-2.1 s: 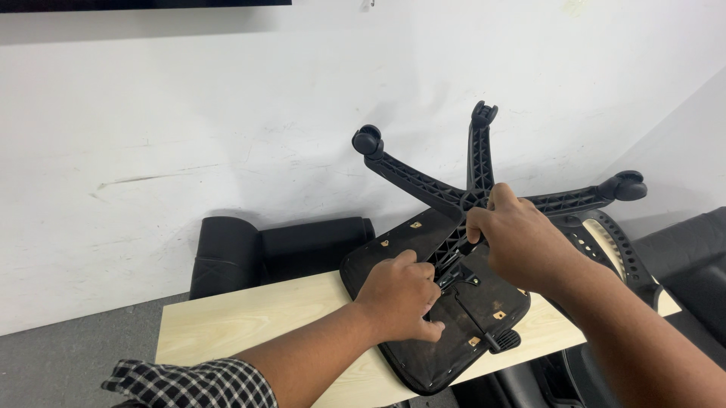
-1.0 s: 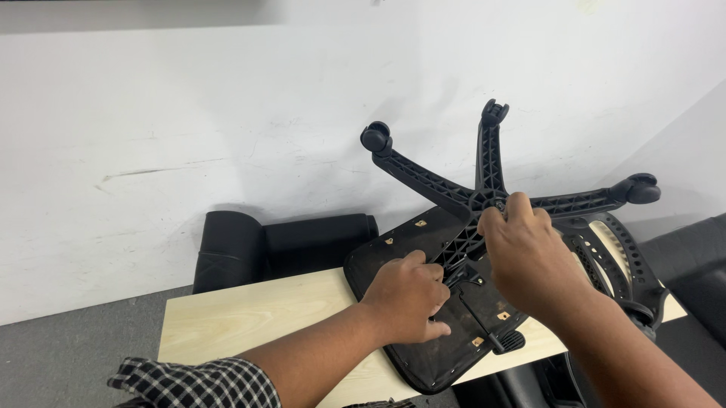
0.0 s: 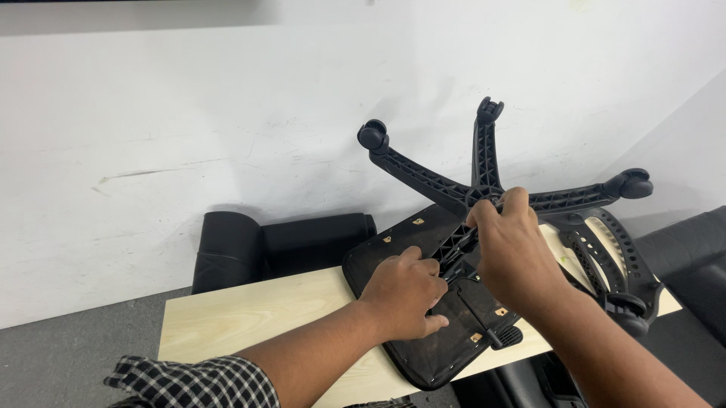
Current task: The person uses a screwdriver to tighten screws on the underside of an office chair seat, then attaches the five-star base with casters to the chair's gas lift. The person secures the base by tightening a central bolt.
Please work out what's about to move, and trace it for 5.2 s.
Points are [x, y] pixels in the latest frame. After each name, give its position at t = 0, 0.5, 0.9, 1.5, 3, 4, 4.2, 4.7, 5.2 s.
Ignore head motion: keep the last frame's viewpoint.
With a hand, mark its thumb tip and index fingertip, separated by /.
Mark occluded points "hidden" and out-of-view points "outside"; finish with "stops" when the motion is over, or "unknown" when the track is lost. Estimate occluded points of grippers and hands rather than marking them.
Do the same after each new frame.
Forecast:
black-handled screwdriver: [467, 246] [461, 254] [460, 255] [466, 243] [471, 219] [507, 208] [533, 182] [501, 208] [508, 205]
left hand: [444, 328]/[422, 308] [444, 339]/[421, 309] [442, 332]/[425, 308] [441, 330]/[424, 306] [482, 219]/[485, 234] [426, 269]/[454, 235] [424, 272]/[448, 237] [425, 270]/[426, 264] [425, 270]/[423, 266]
right hand: [489, 231]/[474, 213] [483, 228]/[479, 217] [484, 234]/[483, 226] [451, 236]/[462, 219] [477, 262]/[460, 270] [515, 249]/[504, 264] [526, 229]/[519, 242] [513, 249]/[505, 266] [517, 252]/[506, 270]

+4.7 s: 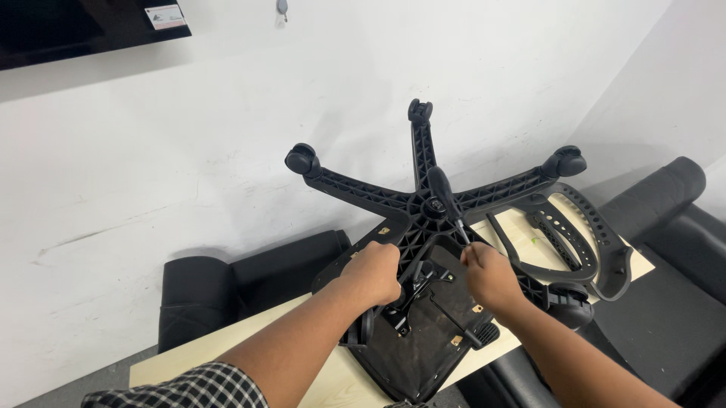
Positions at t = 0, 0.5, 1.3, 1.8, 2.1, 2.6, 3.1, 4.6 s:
black-handled screwdriver: [451, 210] [458, 205] [409, 244] [439, 231] [431, 232] [411, 270] [478, 232] [400, 254]
left hand: [382, 287]/[383, 280] [382, 287]/[381, 282] [404, 220]/[399, 235] [383, 330]/[366, 326] [384, 319]/[362, 322] [381, 319]/[358, 318] [366, 302]/[360, 277] [341, 308]/[342, 289]
right hand: [469, 249]/[464, 268] [474, 251]/[466, 271] [444, 287]/[436, 308] [453, 273]/[443, 276] [452, 278]/[446, 287] [433, 303]/[442, 316] [444, 269]/[434, 281] [408, 233]/[419, 206]

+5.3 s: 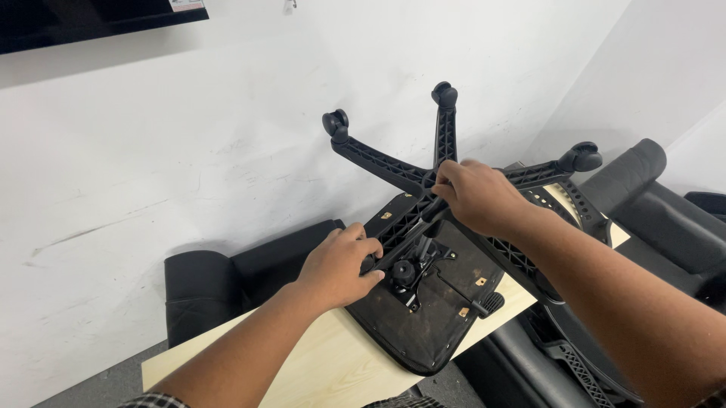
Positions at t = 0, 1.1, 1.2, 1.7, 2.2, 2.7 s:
black-handled screwdriver: [423, 218] [424, 223] [427, 224] [432, 251] [487, 234] [461, 216]
left hand: [380, 278]/[376, 260] [369, 290]/[366, 249] [371, 293]/[369, 250] [404, 283]/[376, 259] [404, 281]/[378, 260] [408, 275]/[378, 240]
right hand: [440, 190]/[449, 191] [437, 209]/[438, 201] [431, 209]/[438, 204] [461, 262]/[468, 255] [526, 219]/[526, 211] [498, 205]/[488, 195]

